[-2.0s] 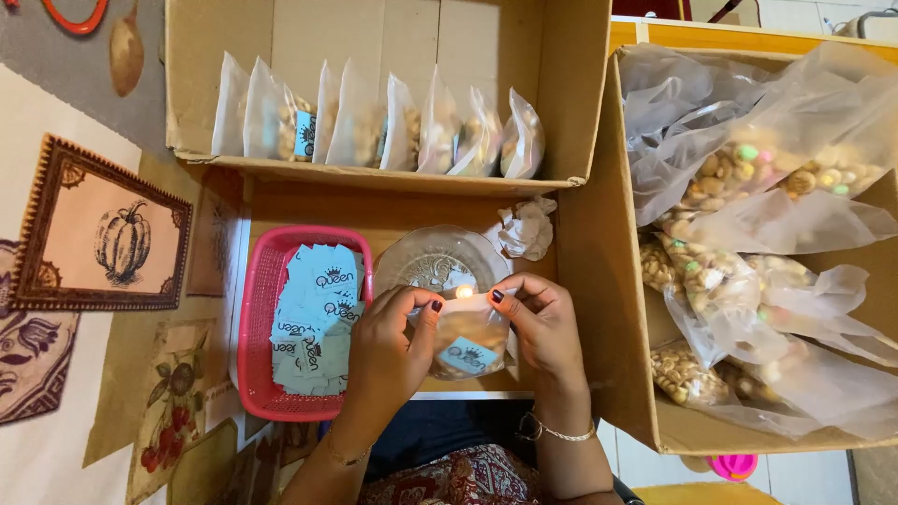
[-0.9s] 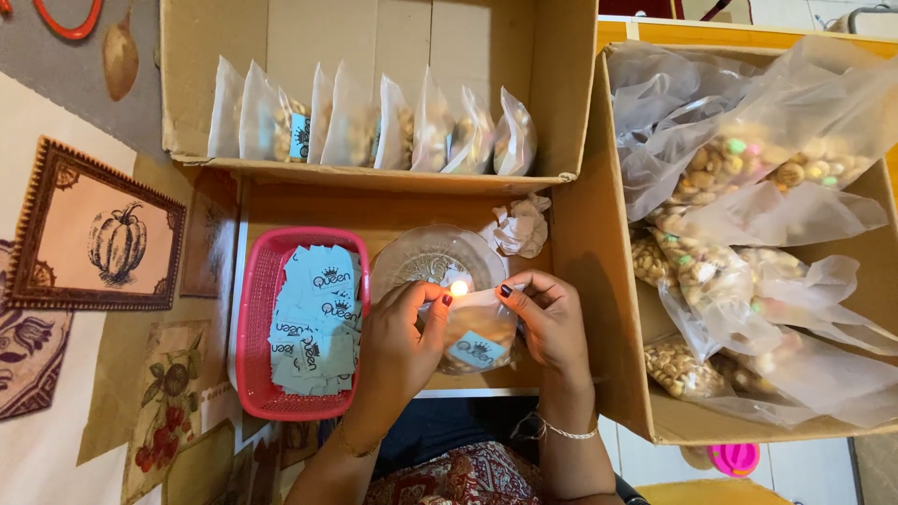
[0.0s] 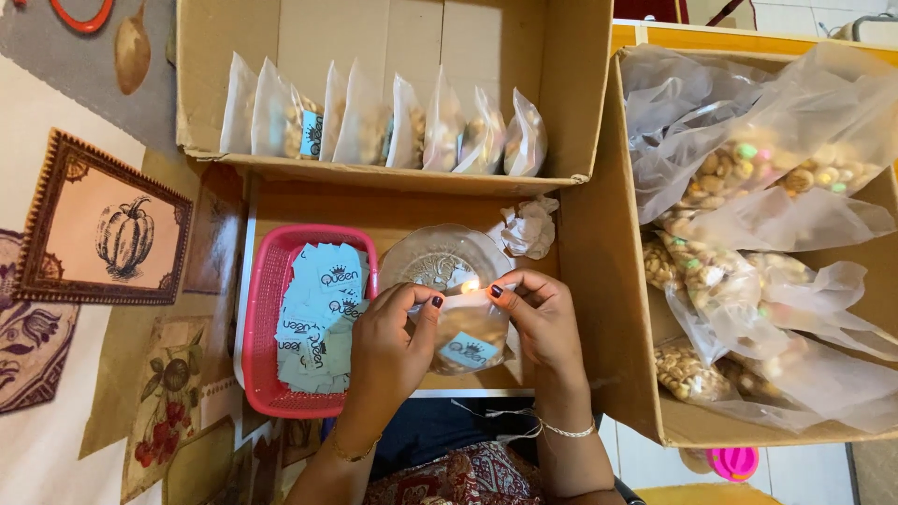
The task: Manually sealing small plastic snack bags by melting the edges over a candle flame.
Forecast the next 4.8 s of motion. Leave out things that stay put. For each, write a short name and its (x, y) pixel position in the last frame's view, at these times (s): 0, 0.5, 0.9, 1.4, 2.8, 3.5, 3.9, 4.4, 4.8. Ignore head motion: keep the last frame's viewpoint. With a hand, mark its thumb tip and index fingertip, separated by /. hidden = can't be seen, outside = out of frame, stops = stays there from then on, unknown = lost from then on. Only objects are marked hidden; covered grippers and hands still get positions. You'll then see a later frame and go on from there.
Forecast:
small clear snack bag with blue label: (470, 332) (463, 332) (464, 332) (471, 329) (478, 322) (482, 359) (485, 413) (499, 444) (509, 442)
left hand: (437, 306)/(437, 295) (426, 311)/(429, 302) (418, 315)/(426, 314) (435, 306)/(440, 302) (452, 334)/(455, 333) (462, 364)/(459, 366) (481, 417)/(476, 411) (489, 446)/(487, 436) (485, 439)/(483, 429)
right hand: (489, 290)/(493, 286) (489, 288)/(490, 291) (498, 292)/(493, 295) (505, 282)/(503, 292) (505, 326)/(499, 298) (488, 382)/(506, 316) (484, 403)/(490, 400) (502, 438)/(508, 428) (509, 469)/(524, 393)

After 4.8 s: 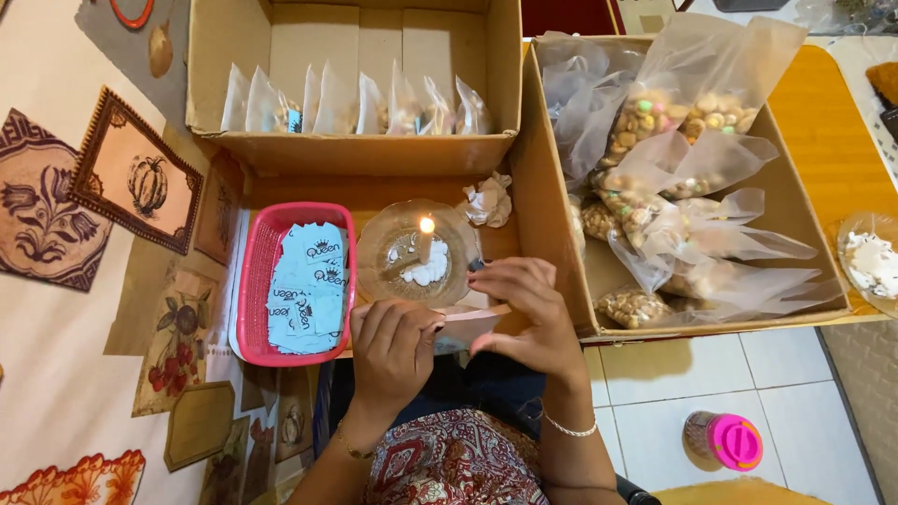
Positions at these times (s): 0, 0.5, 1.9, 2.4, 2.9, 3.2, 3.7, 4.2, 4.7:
small clear snack bag with blue label: (460, 325) (462, 326) (450, 307) (446, 281) (441, 278) (441, 278) (429, 274) (432, 270) (447, 271)
left hand: (438, 319)/(440, 321) (437, 321)/(439, 323) (426, 300)/(427, 302) (424, 268)/(427, 278) (412, 257)/(422, 263) (406, 259)/(411, 255) (389, 246)/(401, 241) (394, 236)/(398, 218) (412, 236)/(392, 230)
right hand: (464, 353)/(471, 287) (479, 352)/(484, 290) (452, 308)/(449, 283) (454, 270)/(462, 275) (460, 250)/(456, 258) (462, 252)/(461, 256) (459, 250)/(459, 248) (465, 243)/(466, 238) (482, 243)/(483, 239)

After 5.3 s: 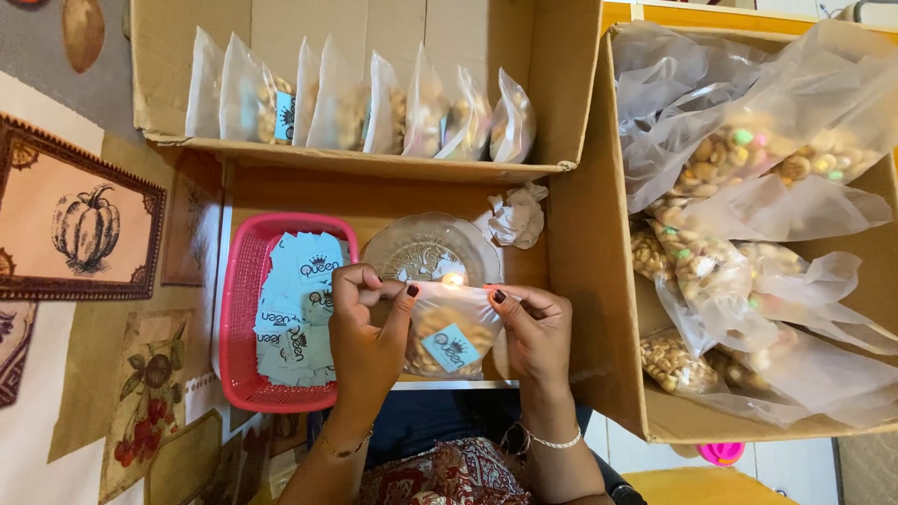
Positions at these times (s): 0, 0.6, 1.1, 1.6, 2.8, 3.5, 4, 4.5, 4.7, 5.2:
small clear snack bag with blue label: (452, 330) (453, 330) (462, 328) (471, 329) (467, 326) (457, 324) stops
left hand: (407, 289)/(379, 289) (412, 288)/(384, 289) (417, 288)/(392, 289) (429, 291)/(404, 292) (425, 290)/(431, 285) (412, 289)/(419, 285) (399, 291)/(405, 285) (406, 289)/(412, 283) stops
right hand: (494, 293)/(494, 283) (494, 290)/(497, 282) (502, 292)/(503, 284) (513, 295)/(513, 287) (509, 294)/(510, 286) (501, 292)/(501, 284) stops

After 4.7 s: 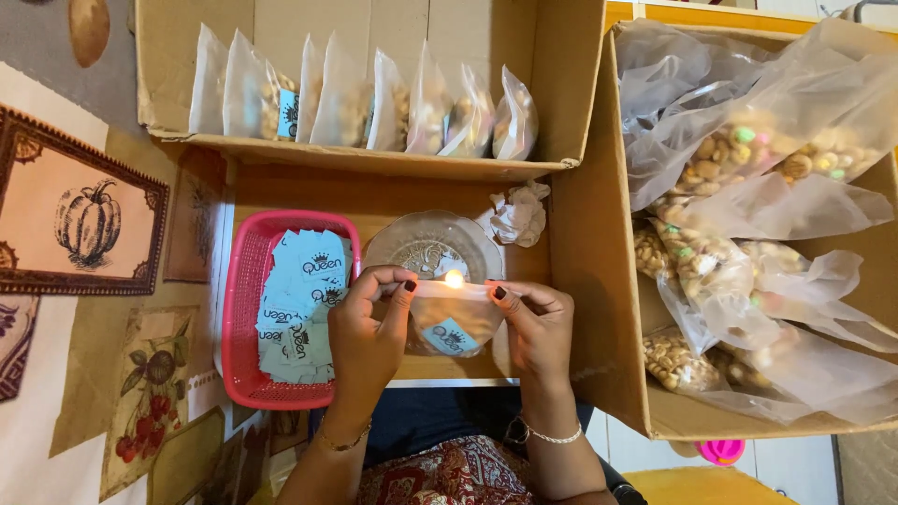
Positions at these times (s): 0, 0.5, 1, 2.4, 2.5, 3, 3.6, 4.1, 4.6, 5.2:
small clear snack bag with blue label: (455, 320) (456, 319) (447, 325) (457, 404) (453, 404) (475, 421) (478, 417) (465, 361) (464, 328) (470, 324)
left hand: (405, 285)/(412, 279) (410, 282)/(417, 280) (398, 301)/(404, 299) (436, 403)/(413, 388) (456, 443)/(410, 406) (463, 417)/(460, 423) (468, 413)/(451, 399) (445, 348)/(428, 314) (421, 301)/(427, 302) (426, 292)/(433, 297)
right hand: (495, 286)/(498, 279) (500, 286)/(501, 280) (482, 304)/(484, 296) (500, 393)/(489, 381) (499, 396)/(493, 382) (510, 408)/(500, 399) (509, 408)/(499, 396) (489, 337)/(490, 335) (504, 296)/(503, 291) (515, 291)/(513, 287)

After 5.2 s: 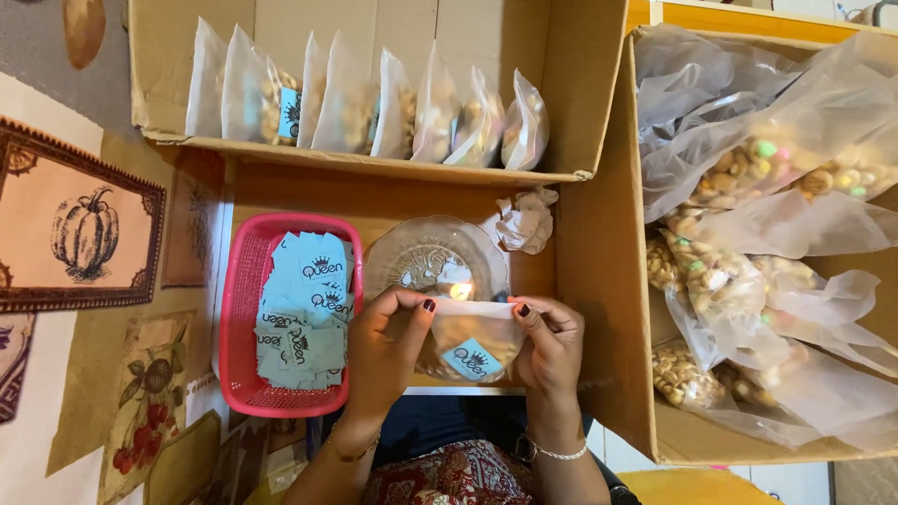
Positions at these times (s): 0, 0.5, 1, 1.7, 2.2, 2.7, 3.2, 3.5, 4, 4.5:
small clear snack bag with blue label: (473, 341) (481, 340) (476, 342) (483, 345) (492, 345) (491, 344) (485, 344) (480, 342) (478, 340) (474, 338)
left hand: (429, 309)/(436, 313) (442, 305)/(450, 311) (429, 313)/(434, 310) (445, 301)/(448, 311) (459, 303)/(459, 312) (455, 302)/(456, 311) (444, 303)/(449, 312) (438, 303)/(445, 311) (431, 301)/(441, 307) (430, 303)/(439, 306)
right hand: (520, 306)/(517, 300) (533, 303)/(529, 298) (525, 310)/(524, 303) (531, 308)/(527, 301) (542, 310)/(538, 304) (541, 311)/(538, 306) (535, 308)/(531, 303) (531, 307)/(527, 302) (528, 307)/(525, 300) (523, 307)/(521, 299)

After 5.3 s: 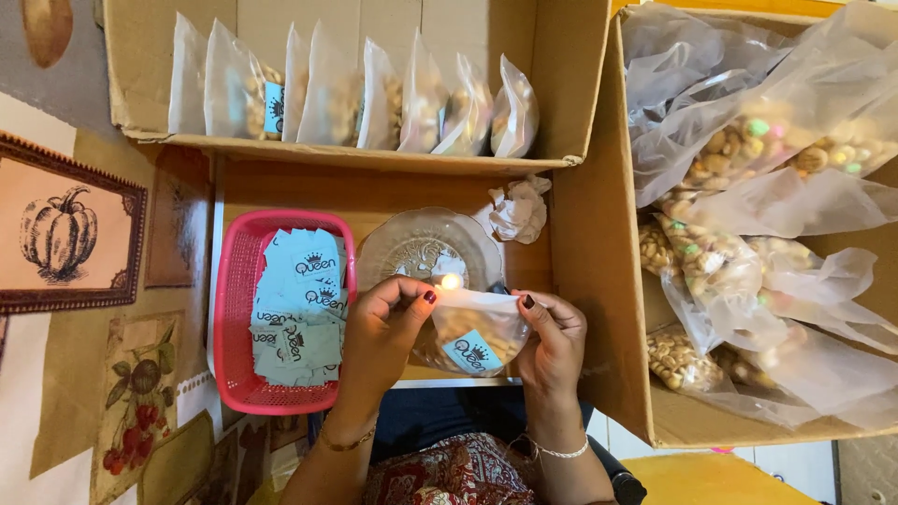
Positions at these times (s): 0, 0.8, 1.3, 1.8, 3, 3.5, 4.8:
small clear snack bag with blue label: (476, 332) (462, 331) (465, 331) (464, 331) (461, 327) (463, 331) (449, 444)
left hand: (429, 296)/(437, 300) (416, 307)/(429, 307) (416, 303)/(426, 305) (414, 299)/(425, 300) (409, 296)/(420, 301) (414, 305)/(421, 306) (383, 431)/(368, 383)
right hand: (526, 298)/(522, 293) (512, 297)/(509, 291) (515, 299)/(512, 292) (514, 299)/(512, 291) (510, 297)/(509, 289) (511, 300)/(510, 294) (507, 400)/(507, 388)

